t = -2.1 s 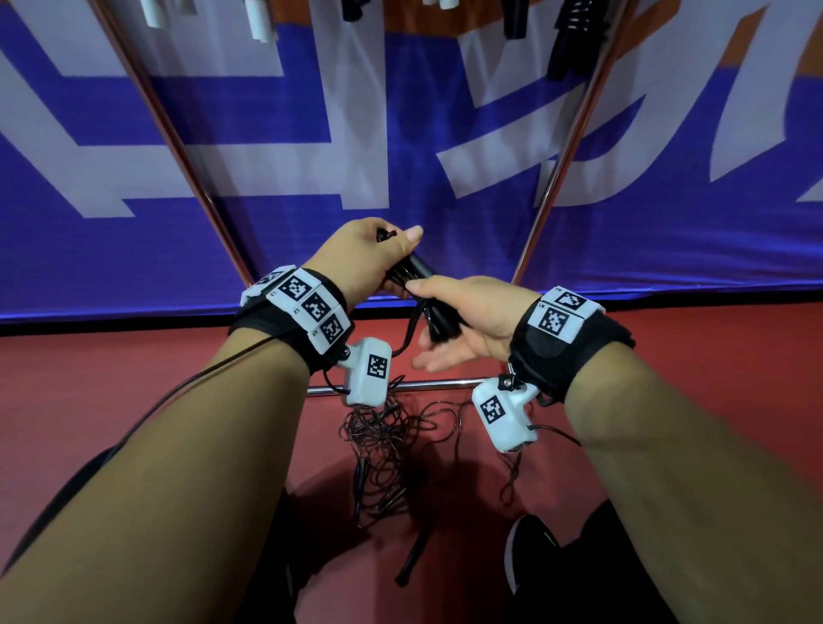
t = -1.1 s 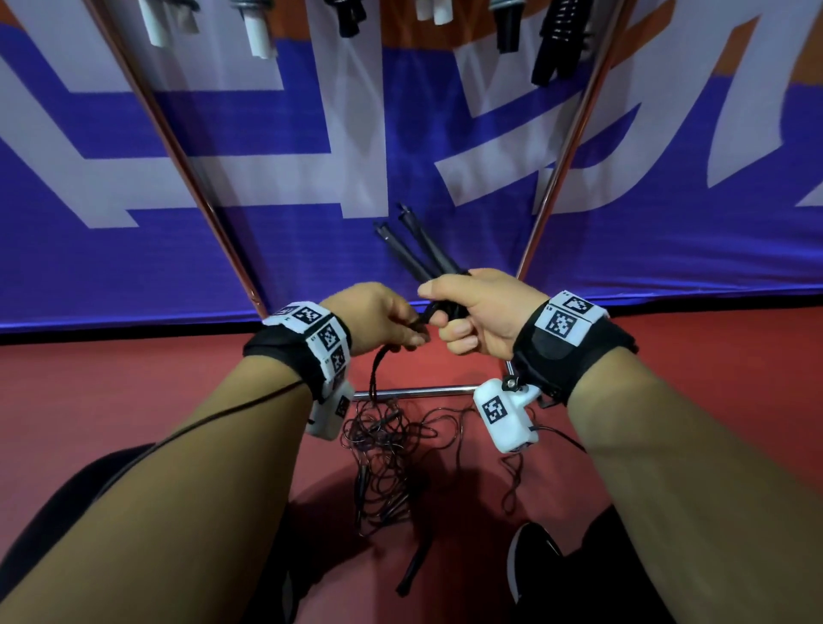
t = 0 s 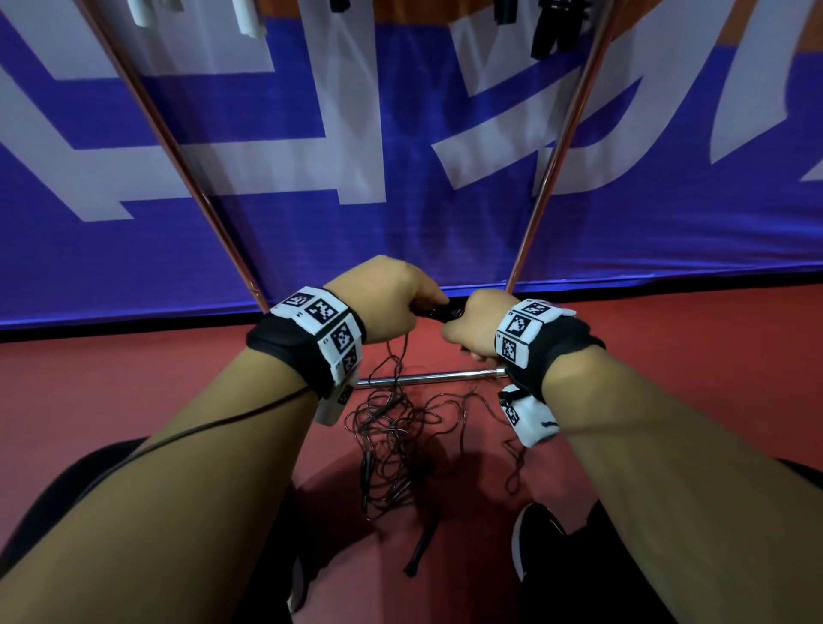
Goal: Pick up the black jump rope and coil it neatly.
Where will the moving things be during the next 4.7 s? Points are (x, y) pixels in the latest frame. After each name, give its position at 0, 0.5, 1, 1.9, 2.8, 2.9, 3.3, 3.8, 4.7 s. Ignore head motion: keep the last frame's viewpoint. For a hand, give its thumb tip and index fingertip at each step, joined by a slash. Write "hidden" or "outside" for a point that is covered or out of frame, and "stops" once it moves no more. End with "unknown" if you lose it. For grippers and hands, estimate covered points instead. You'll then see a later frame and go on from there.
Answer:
black jump rope: (447, 311) (453, 283) (461, 259) (446, 246) (427, 282) (425, 296) (434, 327) (459, 274) (453, 255)
left hand: (402, 311)/(444, 305) (428, 306)/(422, 305) (444, 310)/(440, 294) (415, 344)/(426, 328) (413, 266)/(407, 271) (419, 268)/(409, 268) (409, 285)/(439, 267) (424, 294)/(412, 298) (430, 306)/(426, 290)
right hand: (451, 331)/(465, 345) (449, 304)/(467, 302) (449, 282)/(451, 294) (436, 247)/(445, 269) (431, 319)/(424, 306) (436, 334)/(408, 323) (449, 345)/(454, 338) (462, 294)/(462, 300) (429, 256)/(438, 273)

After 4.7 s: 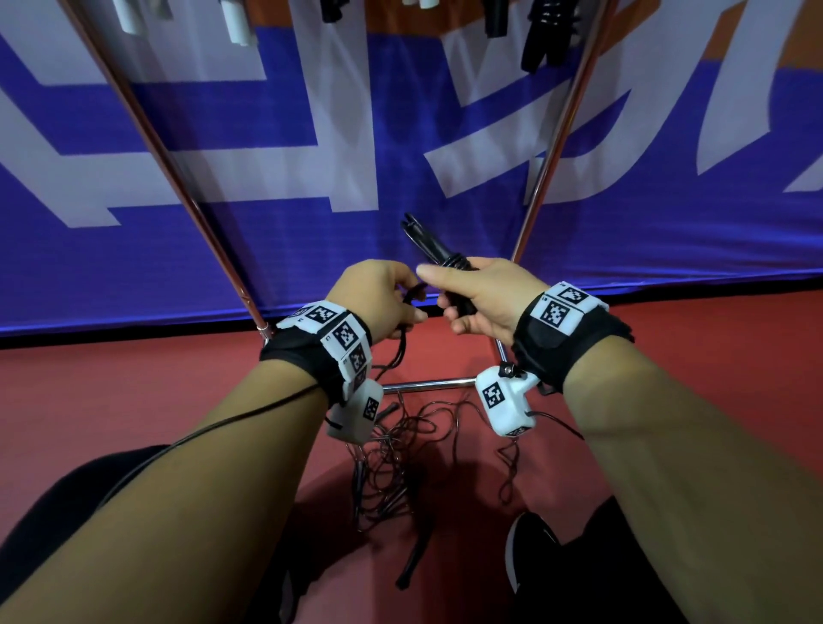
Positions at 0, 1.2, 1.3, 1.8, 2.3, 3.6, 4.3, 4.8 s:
black jump rope: (445, 264) (418, 342) (418, 362) (456, 299) (446, 286) (465, 271) (460, 265) (455, 268)
left hand: (422, 315)/(418, 299) (399, 300)/(398, 291) (409, 302)/(402, 292) (421, 312)/(429, 308) (398, 292)/(391, 301) (433, 340)/(428, 321) (453, 306)/(447, 314) (442, 281)/(434, 297)
right hand: (421, 265)/(430, 282) (424, 358)/(421, 353) (422, 375)/(424, 370) (456, 304)/(479, 327) (448, 300)/(460, 315) (453, 279)/(480, 285) (449, 272)/(473, 272) (449, 274)/(463, 290)

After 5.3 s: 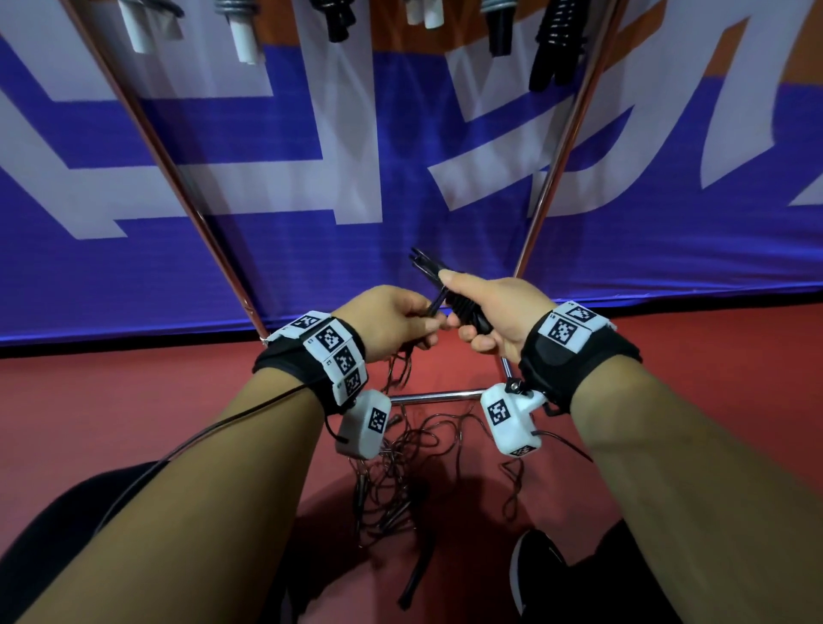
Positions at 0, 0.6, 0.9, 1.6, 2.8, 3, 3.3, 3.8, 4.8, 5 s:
black jump rope: (454, 293) (447, 281) (445, 293) (429, 376) (460, 285) (461, 289) (457, 293) (453, 296) (440, 350) (457, 341)
left hand: (435, 323)/(442, 330) (441, 328)/(429, 339) (425, 343)/(408, 352) (414, 332)/(422, 323) (452, 332)/(453, 330) (450, 338)/(453, 334) (451, 344)/(432, 337) (438, 344)/(433, 341) (416, 318)/(408, 310) (398, 323)/(384, 315)
right hand: (442, 275)/(448, 300) (445, 257)/(440, 282) (442, 273)/(445, 294) (425, 370)/(441, 378) (459, 264)/(463, 290) (458, 265)/(463, 295) (446, 270)/(457, 299) (446, 273)/(450, 304) (432, 346)/(445, 356) (461, 342)/(480, 355)

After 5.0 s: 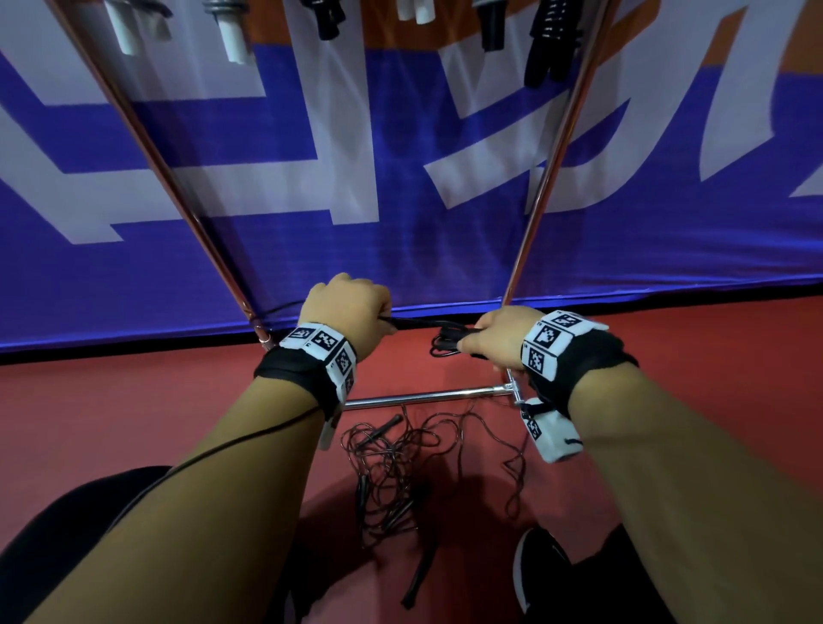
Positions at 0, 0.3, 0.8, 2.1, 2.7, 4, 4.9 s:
black jump rope: (455, 340) (495, 305) (515, 273) (465, 277) (455, 289) (449, 297) (449, 308)
left hand: (396, 322)/(381, 315) (391, 334)/(347, 332) (375, 343)/(331, 347) (435, 282)/(441, 317) (426, 316)/(436, 332) (414, 321)/(422, 327) (429, 336)/(434, 328)
right hand: (459, 340)/(479, 353) (503, 304)/(523, 322) (518, 280)/(529, 293) (450, 281)/(464, 286) (442, 263)/(441, 293) (445, 276)/(446, 292) (431, 278)/(433, 310)

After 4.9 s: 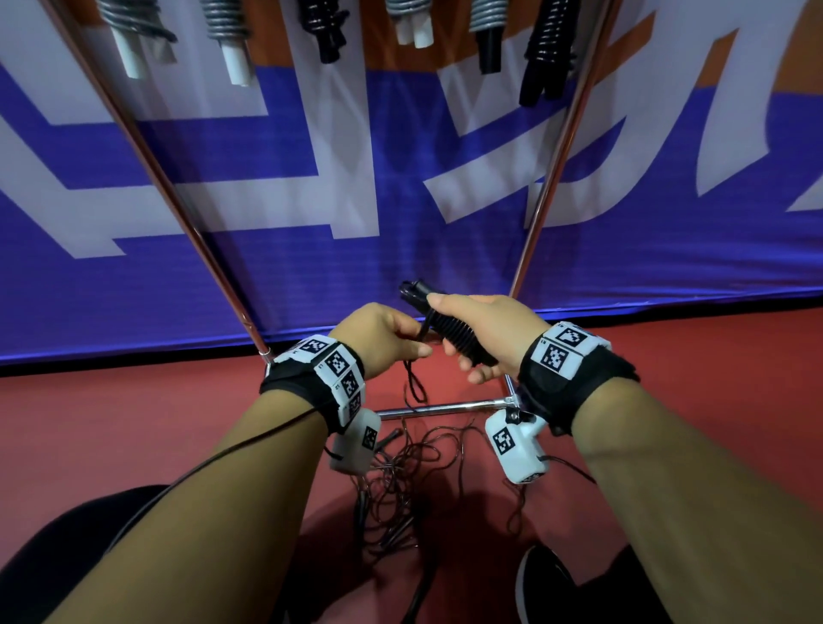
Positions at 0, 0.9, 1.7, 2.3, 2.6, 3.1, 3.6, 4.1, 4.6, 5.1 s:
black jump rope: (449, 324) (447, 368) (460, 317) (460, 321) (467, 333) (470, 324) (456, 390) (460, 346) (479, 331) (467, 329)
left hand: (428, 352)/(433, 344) (418, 338)/(439, 336) (448, 333)/(452, 341) (434, 309)/(448, 329) (433, 329)/(441, 339) (427, 361)/(439, 355) (418, 351)/(432, 341) (444, 336)/(455, 330) (438, 314)/(420, 327) (440, 346)/(422, 353)
right hand: (430, 294)/(432, 326) (429, 358)/(436, 365) (454, 322)/(464, 336) (456, 313)/(450, 328) (445, 302)/(441, 337) (441, 288)/(447, 318) (412, 371)/(426, 399) (441, 345)/(453, 353) (450, 288)/(452, 321) (443, 284)/(441, 310)

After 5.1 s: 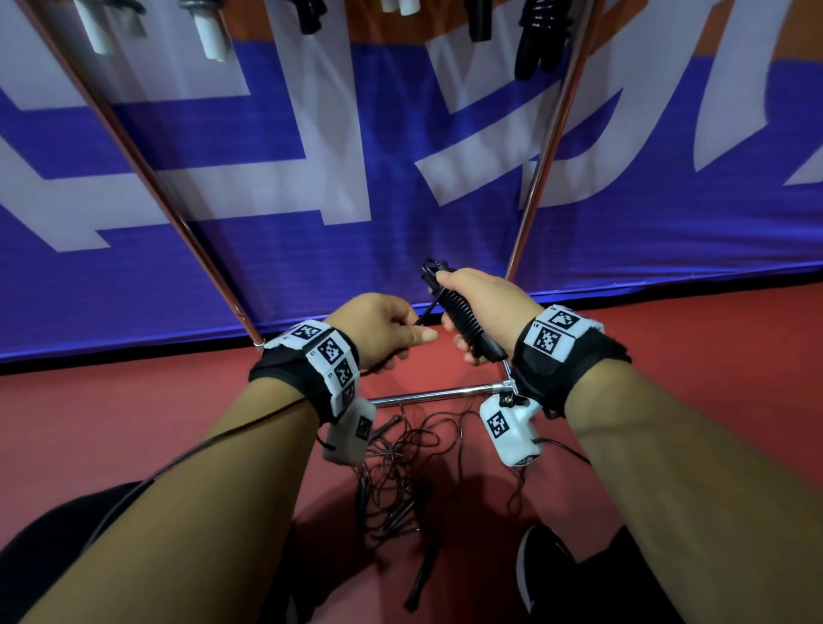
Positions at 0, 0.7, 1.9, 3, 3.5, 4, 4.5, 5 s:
black jump rope: (463, 313) (442, 397) (444, 335) (452, 336) (452, 333) (451, 335) (444, 339) (439, 343)
left hand: (436, 330)/(417, 339) (400, 357)/(416, 359) (417, 290)/(414, 296) (426, 283)/(423, 290) (418, 293)/(415, 286) (428, 278)/(421, 285) (417, 304)/(414, 294) (417, 313)/(414, 301)
right hand: (437, 267)/(436, 294) (395, 386)/(414, 395) (423, 279)/(429, 318) (439, 268)/(426, 342) (442, 265)/(428, 327) (450, 263)/(426, 337) (433, 275)/(426, 336) (421, 292)/(425, 325)

